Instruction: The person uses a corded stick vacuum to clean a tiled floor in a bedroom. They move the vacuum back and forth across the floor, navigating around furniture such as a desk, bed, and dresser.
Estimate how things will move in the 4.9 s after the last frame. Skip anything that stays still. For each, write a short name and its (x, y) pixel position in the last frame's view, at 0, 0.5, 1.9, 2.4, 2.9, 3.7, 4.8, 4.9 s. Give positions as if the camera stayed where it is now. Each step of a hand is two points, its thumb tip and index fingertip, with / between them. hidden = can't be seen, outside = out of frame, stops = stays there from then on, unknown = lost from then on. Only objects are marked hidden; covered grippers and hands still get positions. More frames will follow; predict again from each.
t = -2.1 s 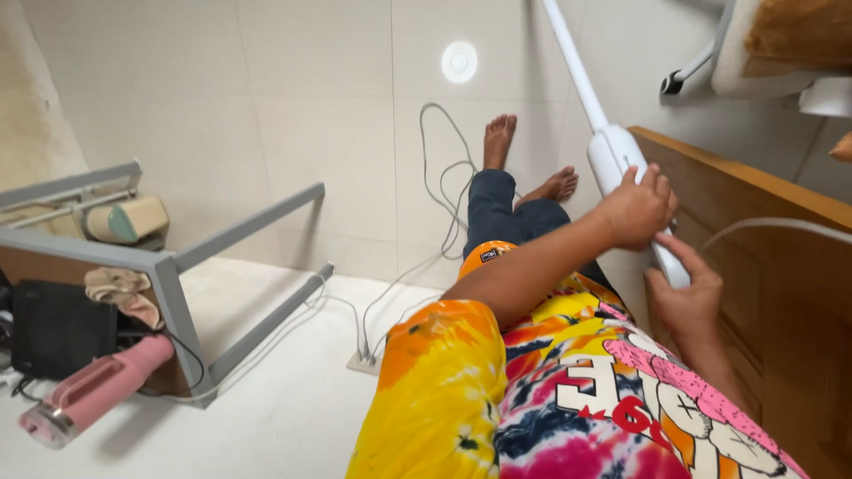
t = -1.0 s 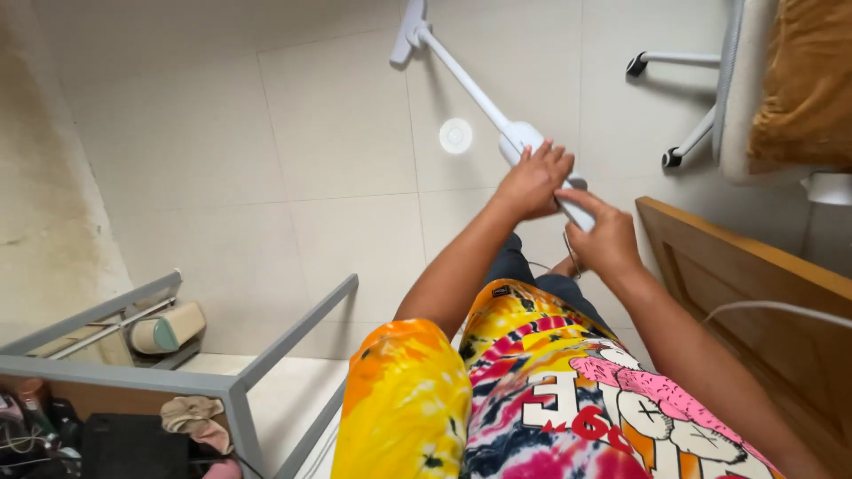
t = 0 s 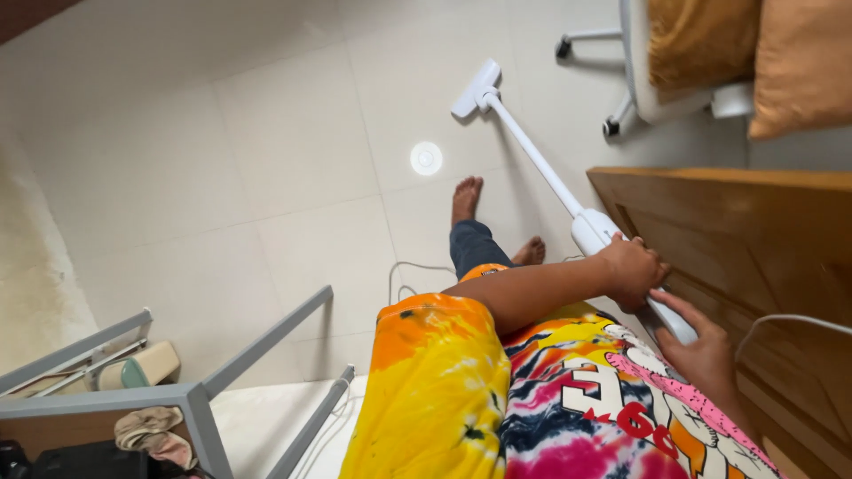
white corded stick vacuum: (592, 230) (655, 332) (409, 243) (540, 291) (650, 328) (450, 223) (593, 289) (602, 310)
left hand: (645, 302)/(663, 271) (723, 426)/(730, 406) (478, 274)/(466, 241) (619, 336)/(612, 299) (740, 405)/(749, 369) (507, 258)/(502, 230) (636, 383)/(652, 365) (652, 403)/(661, 388)
right hand: (661, 333)/(652, 292) outside/(729, 439) (480, 298)/(460, 276) (641, 369)/(616, 335) (768, 450)/(747, 409) (530, 275)/(506, 251) (628, 431)/(644, 373) (639, 464)/(652, 405)

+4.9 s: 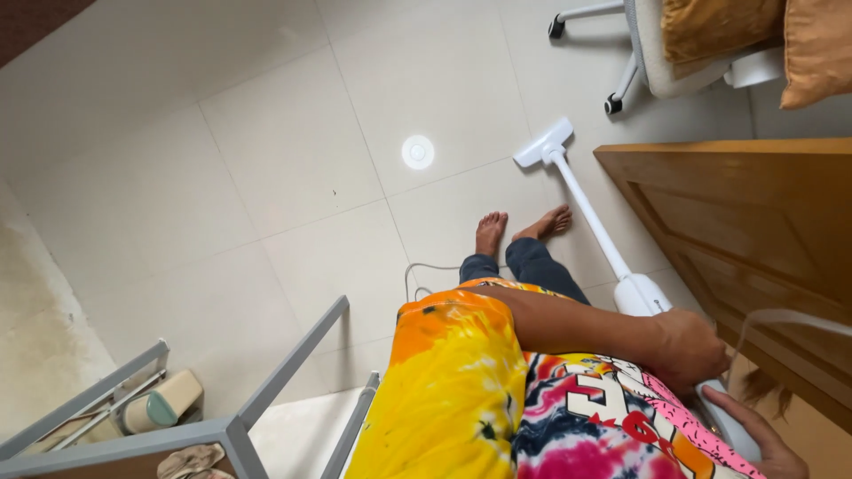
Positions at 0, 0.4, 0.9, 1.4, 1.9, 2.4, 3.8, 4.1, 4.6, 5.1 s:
white corded stick vacuum: (639, 294) (560, 224) (384, 172) (459, 222) (567, 243) (450, 231) (216, 193) (186, 210) (111, 243) (127, 147)
left hand: (700, 381)/(706, 365) (626, 282)/(631, 262) (452, 195)/(448, 170) (533, 232)/(527, 213) (670, 263)/(669, 248) (533, 238)/(540, 228) (237, 128)/(230, 125) (192, 144)/(180, 142) (123, 188)/(113, 182) (127, 81)/(120, 82)
right hand: (702, 449)/(707, 387) (642, 324)/(633, 291) (453, 217)/(424, 186) (554, 250)/(524, 222) (715, 287)/(675, 241) (564, 268)/(530, 231) (203, 164)/(186, 167) (169, 174)/(153, 187) (84, 206)/(79, 218) (106, 93)/(91, 100)

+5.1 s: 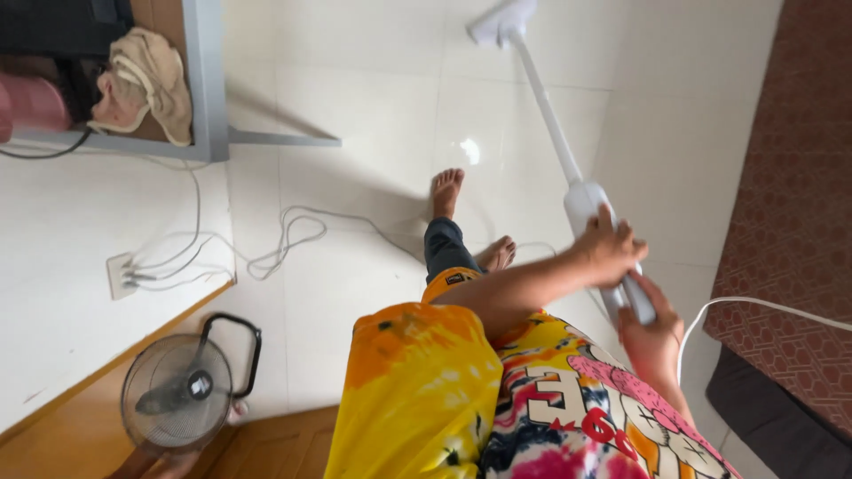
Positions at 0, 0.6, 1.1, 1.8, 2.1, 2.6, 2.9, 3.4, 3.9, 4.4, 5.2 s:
white corded stick vacuum: (586, 205) (652, 236) (692, 87) (720, 147) (742, 234) (737, 221) (715, 235) (716, 193) (719, 186) (715, 146) (678, 47)
left hand: (633, 249)/(637, 242) (677, 294)/(686, 285) (718, 159)/(733, 146) (762, 212)/(773, 197) (774, 300)/(782, 287) (761, 283)/(774, 264) (750, 287)/(758, 280) (713, 256)/(745, 236) (715, 256)/(744, 229) (695, 213)/(727, 190) (674, 132)/(700, 108)
right hand: (621, 310)/(630, 272) (673, 340)/(696, 310) (739, 177)/(751, 142) (781, 240)/(788, 204) (789, 355)/(814, 303) (768, 326)/(779, 292) (749, 346)/(764, 304) (728, 305)/(738, 262) (738, 297)/(745, 254) (725, 251)/(735, 211) (697, 147)/(706, 109)

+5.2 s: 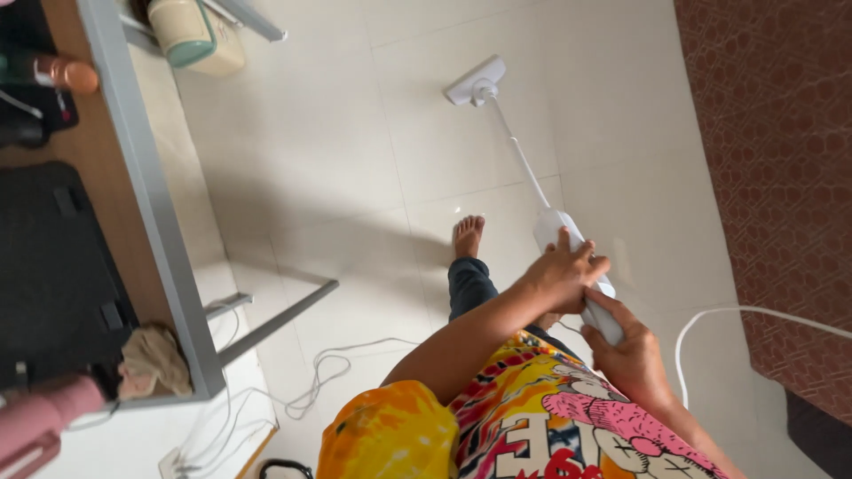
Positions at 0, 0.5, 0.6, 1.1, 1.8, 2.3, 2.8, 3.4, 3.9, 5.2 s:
white corded stick vacuum: (555, 229) (543, 119) (560, 139) (565, 271) (585, 272) (634, 91) (707, 94) (632, 284) (620, 308) outside
left hand: (584, 287)/(599, 262) (570, 185)/(586, 157) (582, 211)/(597, 173) (571, 348)/(573, 314) (574, 341)/(589, 314) (609, 170)/(626, 138) (657, 166)/(686, 132) (567, 316)/(598, 303) (551, 329)/(584, 326) outside
right hand: (588, 330)/(587, 290) (572, 208)/(574, 174) (578, 233)/(587, 199) (542, 377)/(562, 343) (566, 362)/(584, 339) (604, 169)/(631, 145) (660, 165)/(696, 141) (577, 332)/(614, 324) (558, 347)/(594, 343) outside

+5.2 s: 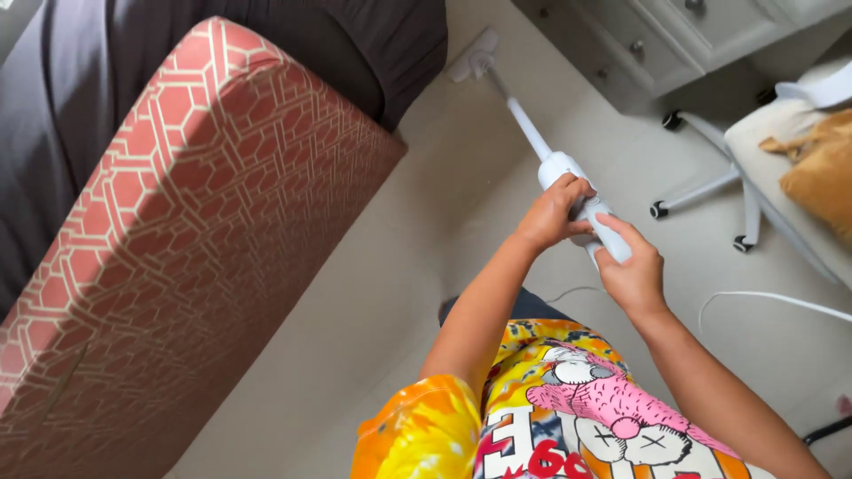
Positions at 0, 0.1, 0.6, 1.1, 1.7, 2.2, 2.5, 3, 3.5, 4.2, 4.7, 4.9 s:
white corded stick vacuum: (559, 170) (556, 154) (530, 41) (546, 30) (562, 14) (556, 20) (559, 21) (563, 17) (557, 19) (553, 35) (597, 121) (600, 136)
left hand: (594, 236)/(591, 199) (593, 214)/(590, 175) (566, 110)/(567, 69) (590, 94)/(588, 55) (615, 55)/(610, 21) (600, 69)/(594, 34) (605, 67)/(598, 33) (612, 60)/(606, 25) (602, 64)/(596, 30) (592, 81)/(581, 54) (646, 169)/(630, 145) (643, 183)/(631, 159)
right hand: (599, 252)/(600, 218) (596, 223)/(599, 189) (567, 109)/(572, 72) (591, 93)/(595, 56) (624, 53)/(617, 12) (611, 70)/(601, 30) (609, 69)/(599, 35) (622, 59)/(607, 18) (607, 63)/(597, 30) (606, 90)/(580, 60) (666, 191)/(636, 160) (660, 203)/(640, 171)

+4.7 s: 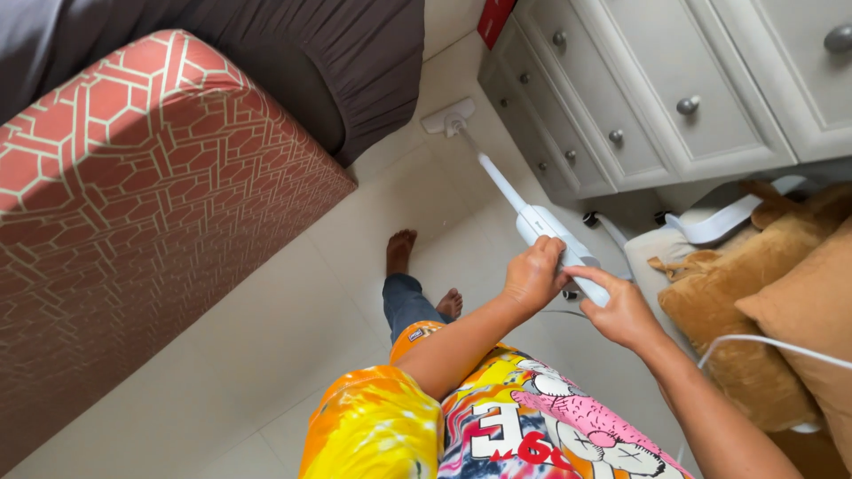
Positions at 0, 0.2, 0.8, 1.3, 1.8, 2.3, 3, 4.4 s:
white corded stick vacuum: (538, 224) (538, 236) (521, 146) (551, 173) (618, 262) (652, 322) (698, 399) (689, 415)
left hand: (570, 274)/(561, 250) (567, 285)/(560, 262) (538, 190)/(540, 166) (563, 215)/(565, 191) (628, 293)/(629, 272) (667, 358)/(669, 336) (717, 434)/(717, 409) (735, 450)/(718, 428)
right hand: (582, 303)/(563, 269) (576, 310)/(565, 277) (546, 203)/(540, 175) (582, 233)/(572, 202) (662, 325)/(649, 296) (707, 399)/(695, 367) outside/(752, 455) outside/(756, 477)

